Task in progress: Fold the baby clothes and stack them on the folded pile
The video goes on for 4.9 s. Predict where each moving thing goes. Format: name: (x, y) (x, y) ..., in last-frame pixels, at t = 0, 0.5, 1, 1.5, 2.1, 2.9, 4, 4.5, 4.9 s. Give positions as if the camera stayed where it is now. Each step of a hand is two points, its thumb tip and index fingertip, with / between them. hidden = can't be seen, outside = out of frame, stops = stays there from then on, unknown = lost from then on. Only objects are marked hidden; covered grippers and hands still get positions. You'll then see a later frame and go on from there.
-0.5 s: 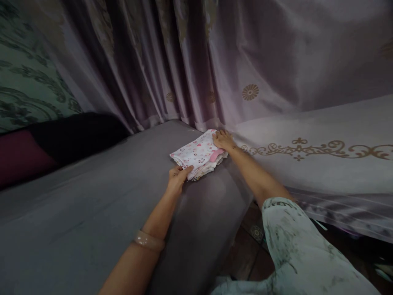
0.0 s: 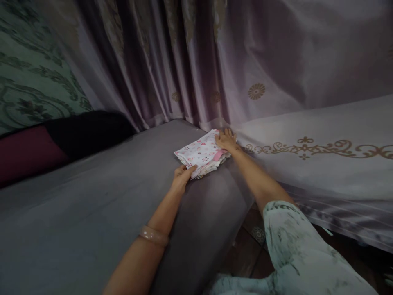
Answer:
left hand: (197, 165)/(193, 169) (198, 166)/(194, 168) (185, 180)/(181, 176) (110, 222)/(111, 221) outside unknown
right hand: (216, 135)/(219, 131) (204, 143)/(208, 138) (188, 154)/(189, 147) unknown

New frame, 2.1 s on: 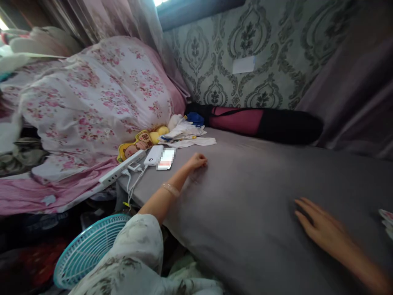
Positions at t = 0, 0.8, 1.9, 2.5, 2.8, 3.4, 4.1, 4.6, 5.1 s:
white baby shirt with blue trim: (182, 130) (183, 127) (216, 146) (235, 159) (238, 165) (258, 180) (270, 175) (277, 174) (273, 174)
left hand: (207, 161)/(207, 163) (178, 136)/(173, 134) (236, 149)/(237, 150) (257, 160)/(254, 163) (249, 161)/(253, 160) (259, 165)/(261, 166) (261, 161)/(258, 162) (261, 173)/(260, 168) (258, 160)/(254, 163)
right hand: (299, 214)/(292, 197) (248, 202)/(245, 189) (249, 203)/(246, 191) (257, 177)/(260, 167) (261, 169)/(252, 164) (290, 183)/(284, 186) (290, 162)/(287, 166) (306, 163)/(302, 168) (305, 169)/(298, 171)

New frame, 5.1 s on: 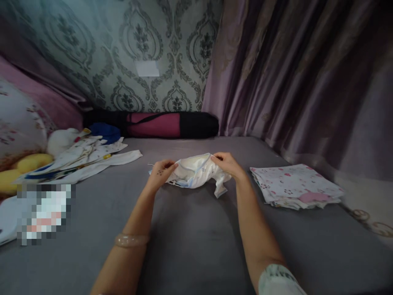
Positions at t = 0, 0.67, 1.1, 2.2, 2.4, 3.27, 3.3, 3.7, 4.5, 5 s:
white baby shirt with blue trim: (193, 171) (178, 178) (180, 157) (184, 148) (186, 151) (184, 200) (184, 200) (185, 202) (181, 178) (180, 176)
left hand: (178, 164)/(177, 167) (143, 149)/(142, 150) (149, 125)/(149, 129) (157, 121)/(158, 125) (155, 121)/(158, 125) (165, 170)/(160, 174) (165, 170)/(161, 175) (169, 169)/(166, 175) (170, 152)/(166, 154) unknown
right hand: (211, 159)/(209, 161) (217, 142)/(214, 145) (214, 126)/(211, 131) (217, 124)/(213, 126) (219, 125)/(214, 128) (203, 167)/(202, 171) (203, 168)/(201, 171) (196, 168)/(196, 172) (192, 152)/(194, 152) (210, 151)/(213, 157)

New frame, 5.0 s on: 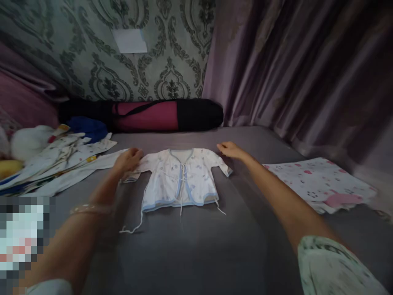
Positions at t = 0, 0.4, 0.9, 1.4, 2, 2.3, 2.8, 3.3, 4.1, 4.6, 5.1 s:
right hand: (216, 146)/(218, 153) (220, 169)/(222, 161) (237, 161)/(232, 161) (220, 161)/(220, 155) (207, 158)/(206, 151) (208, 159)/(206, 152) (200, 160)/(197, 161) (212, 202)/(213, 184) (217, 196)/(216, 188) (190, 194)/(190, 189) (191, 194)/(189, 184)

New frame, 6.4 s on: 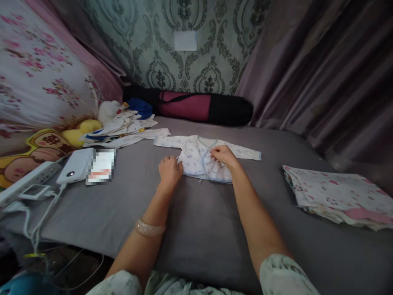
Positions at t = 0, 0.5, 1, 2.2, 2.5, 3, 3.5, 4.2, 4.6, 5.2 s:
left hand: (181, 162)/(177, 160) (180, 164)/(176, 159) (176, 166)/(180, 159) (199, 166)/(198, 168) (199, 168)/(199, 159) (210, 172)/(207, 161) (211, 173)/(207, 161) (207, 171)/(204, 161) (208, 173)/(204, 161) (207, 173)/(208, 164)
right hand: (211, 152)/(208, 155) (204, 148)/(207, 146) (208, 146)/(207, 143) (213, 144)/(212, 142) (210, 152)/(209, 147) (212, 158)/(216, 151) (214, 143)/(218, 138) (210, 164)/(214, 156) (222, 167)/(227, 159) (219, 156)/(223, 149)

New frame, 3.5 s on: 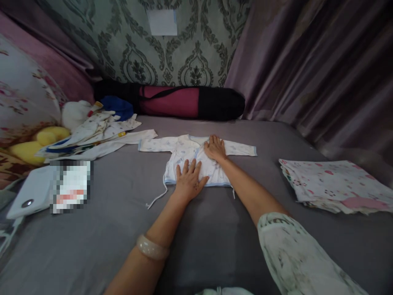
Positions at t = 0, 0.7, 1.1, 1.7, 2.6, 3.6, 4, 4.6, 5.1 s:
left hand: (207, 177)/(201, 163) (202, 176)/(198, 163) (204, 177)/(198, 164) (203, 177)/(203, 166) (185, 167)/(180, 159) (158, 195)/(154, 199) (146, 161)/(146, 161) (168, 173)/(162, 182) (169, 179)/(162, 184)
right hand: (206, 142)/(210, 136) (205, 166)/(209, 156) (218, 168)/(223, 158) (213, 156)/(217, 147) (187, 143)/(189, 136) (217, 144)/(213, 142) (231, 149)/(225, 147) (227, 175)/(234, 182) (228, 185)/(236, 186)

